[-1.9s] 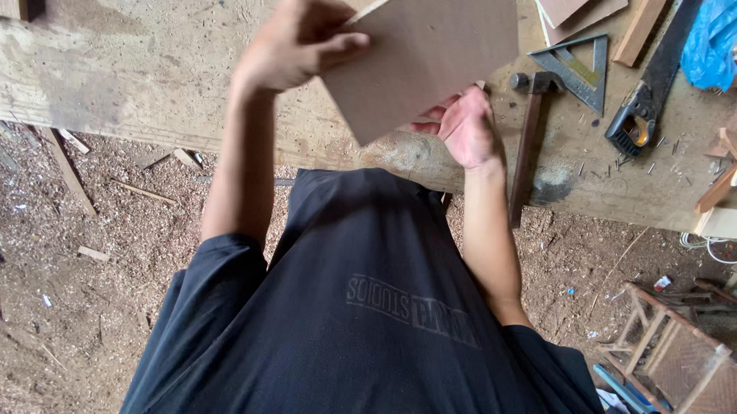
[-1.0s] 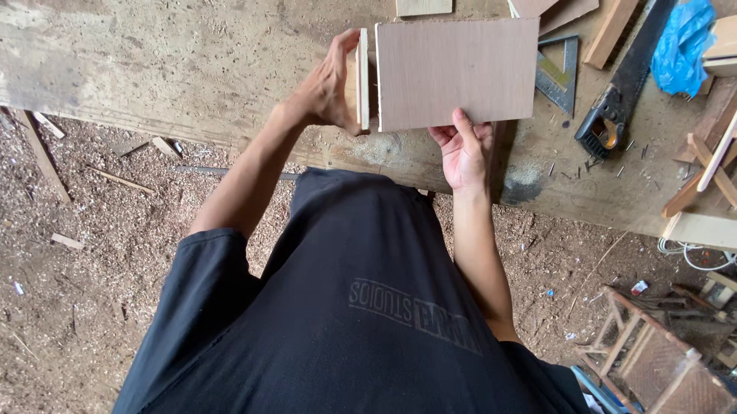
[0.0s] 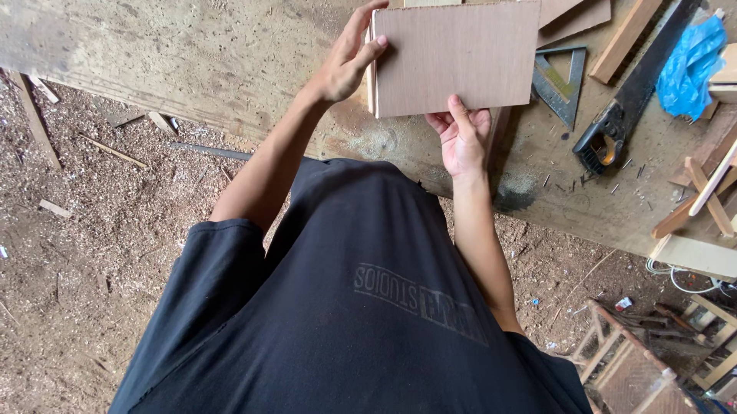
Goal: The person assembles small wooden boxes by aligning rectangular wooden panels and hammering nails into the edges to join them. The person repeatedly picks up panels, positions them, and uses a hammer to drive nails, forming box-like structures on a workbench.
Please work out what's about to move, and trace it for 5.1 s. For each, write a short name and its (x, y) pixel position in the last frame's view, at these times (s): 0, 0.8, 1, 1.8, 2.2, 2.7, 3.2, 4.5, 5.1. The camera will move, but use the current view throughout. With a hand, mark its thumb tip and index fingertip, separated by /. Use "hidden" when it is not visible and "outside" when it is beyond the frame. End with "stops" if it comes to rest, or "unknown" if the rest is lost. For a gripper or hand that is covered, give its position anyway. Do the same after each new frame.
rectangular plywood panel: (456, 59) (453, 57) (455, 57) (449, 103) (456, 75) (456, 75) (456, 75) (437, 68) (418, 104)
L-shaped plywood box assembly: (371, 71) (377, 82) (383, 84) (321, 30) (288, 2) stops
right hand: (456, 99)/(451, 95) (454, 99)/(456, 87) (456, 101)/(458, 88) (440, 127)/(437, 124) (443, 140)/(432, 139) (568, 171)/(572, 167) (580, 166)/(578, 167) (511, 116)/(510, 112) (466, 92)/(469, 85)

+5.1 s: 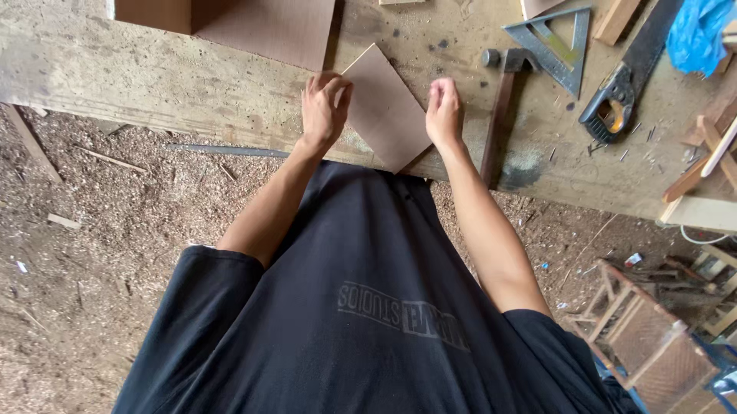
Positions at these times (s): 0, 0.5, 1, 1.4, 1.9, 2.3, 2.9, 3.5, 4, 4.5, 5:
rectangular plywood panel: (383, 107) (377, 105) (364, 86) (376, 76) (368, 76) (362, 85) (352, 94) stops
claw hammer with wooden handle: (502, 106) (502, 106) (502, 106) (502, 106) (502, 106) (502, 106) (502, 106) (502, 106) (480, 110) (461, 85) (397, 58)
small metal nail: hidden (371, 74) hidden hidden hidden hidden (347, 91) (331, 70) (318, 53) (317, 48) (316, 54)
left hand: (350, 88)/(348, 83) (365, 75)/(364, 60) (269, 85)/(270, 84) (263, 101)/(264, 102) (278, 100)/(277, 100) (298, 98)/(296, 92) (342, 95)/(337, 80) (321, 57)/(322, 53) (317, 55)/(315, 51) stops
right hand: (435, 88)/(438, 80) (376, 85)/(379, 66) (378, 107)/(381, 83) (367, 112)/(352, 84) (355, 113)/(365, 68) (361, 98)/(372, 50) (350, 98)/(346, 96) (401, 87)/(404, 71) (469, 120)/(488, 100) (449, 92)/(458, 74) (385, 61)/(390, 57)

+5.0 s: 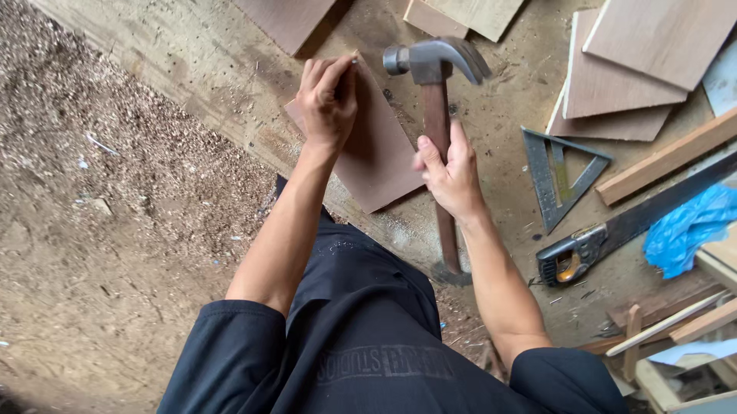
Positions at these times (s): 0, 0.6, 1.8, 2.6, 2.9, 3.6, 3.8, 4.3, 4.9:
claw hammer with wooden handle: (438, 127) (402, 104) (410, 100) (412, 96) (408, 93) (400, 90) (416, 81) (425, 66) (465, 104)
small metal nail: (354, 61) hidden (359, 41) (359, 44) (359, 44) (359, 44) hidden hidden hidden
left hand: (352, 65)/(353, 54) (354, 56)/(349, 41) (359, 57)/(353, 43) (356, 71)/(335, 51) (363, 83)/(353, 63) (370, 81)/(357, 62) (373, 85)/(358, 63) (371, 87)/(355, 66) (396, 107)/(326, 54)
right hand: (425, 139)/(431, 131) (409, 120)/(418, 115) (412, 114)/(423, 106) (414, 109)/(426, 104) (410, 107)/(422, 107) (407, 104)/(422, 78) (416, 102)/(431, 92) (426, 102)/(442, 98) (455, 112)/(461, 117)

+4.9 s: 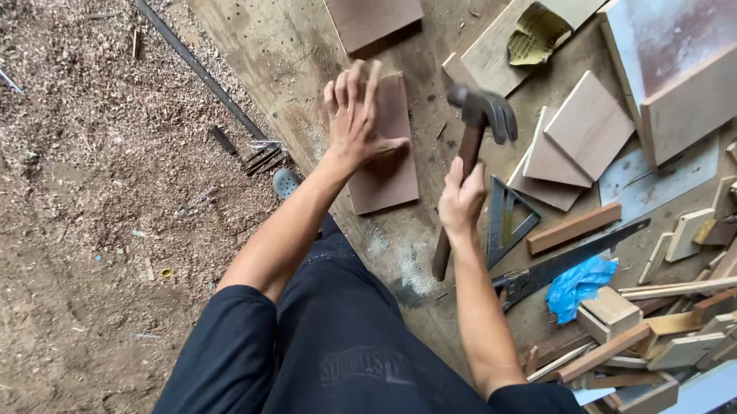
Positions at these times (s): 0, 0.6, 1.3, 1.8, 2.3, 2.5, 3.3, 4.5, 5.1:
rectangular plywood panel: (378, 145) (426, 171) (429, 204) (436, 195) (385, 146) (353, 133) (344, 129) (352, 130) (353, 144)
L-shaped plywood box assembly: (373, 21) (373, 21) (373, 21) outside (344, 66) (350, 57) (326, 97) (354, 50) (328, 65)
claw hammer with wooden handle: (468, 155) (460, 195) (453, 214) stops
small metal nail: hidden (457, 216) (449, 163) (522, 169) (483, 129) (470, 115) (399, 39) (396, 56) (401, 82)
left hand: (402, 139)/(374, 73) (423, 206)/(426, 200) (413, 188)/(409, 169) outside (314, 59)/(339, 31) (307, 73)/(334, 41) (306, 80)/(330, 45) (341, 69)/(356, 52) (342, 99)/(359, 77)
right hand: (457, 158)/(456, 165) (469, 185)/(458, 192) (364, 202)/(446, 159) (382, 191)/(484, 173) (335, 156)/(432, 108) (314, 155)/(388, 84) (314, 156)/(379, 78) (311, 167)/(371, 86) (310, 181)/(373, 109)

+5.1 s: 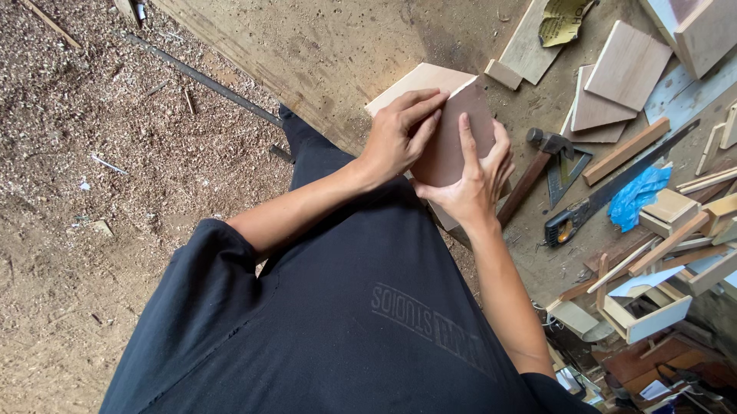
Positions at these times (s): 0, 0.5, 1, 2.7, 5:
rectangular plywood panel: (458, 147) (459, 146) (461, 134) (444, 103) hidden
L-shaped plywood box assembly: (409, 90) (410, 88) (435, 77) (390, 55) (424, 74)
small metal nail: (483, 84) (485, 82) (489, 70) hidden hidden
left hand: (436, 114)/(446, 92) (432, 111)/(441, 93) (426, 97)/(438, 84) unknown
right hand: (415, 188)/(464, 114) (415, 187)/(465, 111) (421, 177)/(474, 99) (500, 110)/(481, 107) (490, 67)/(490, 53)

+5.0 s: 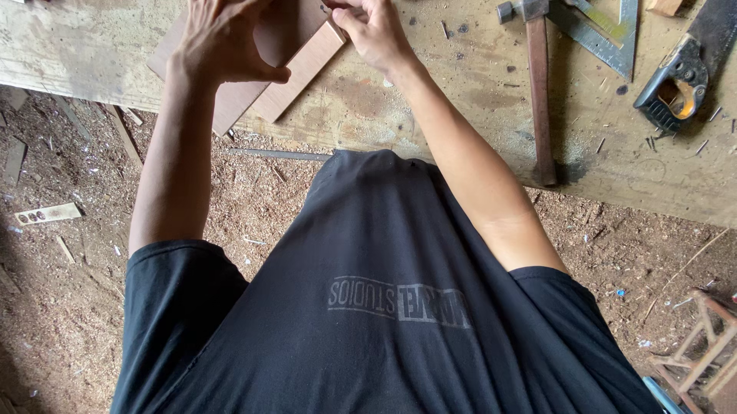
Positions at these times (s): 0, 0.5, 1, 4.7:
rectangular plywood panel: hidden hidden (255, 45) (243, 76)
claw hammer with wooden handle: (538, 75) (538, 75) (538, 75) (390, 26)
right hand: (337, 14)/(332, 3) (334, 11)/outside (369, 24)/(365, 1) (389, 43)/(390, 29)

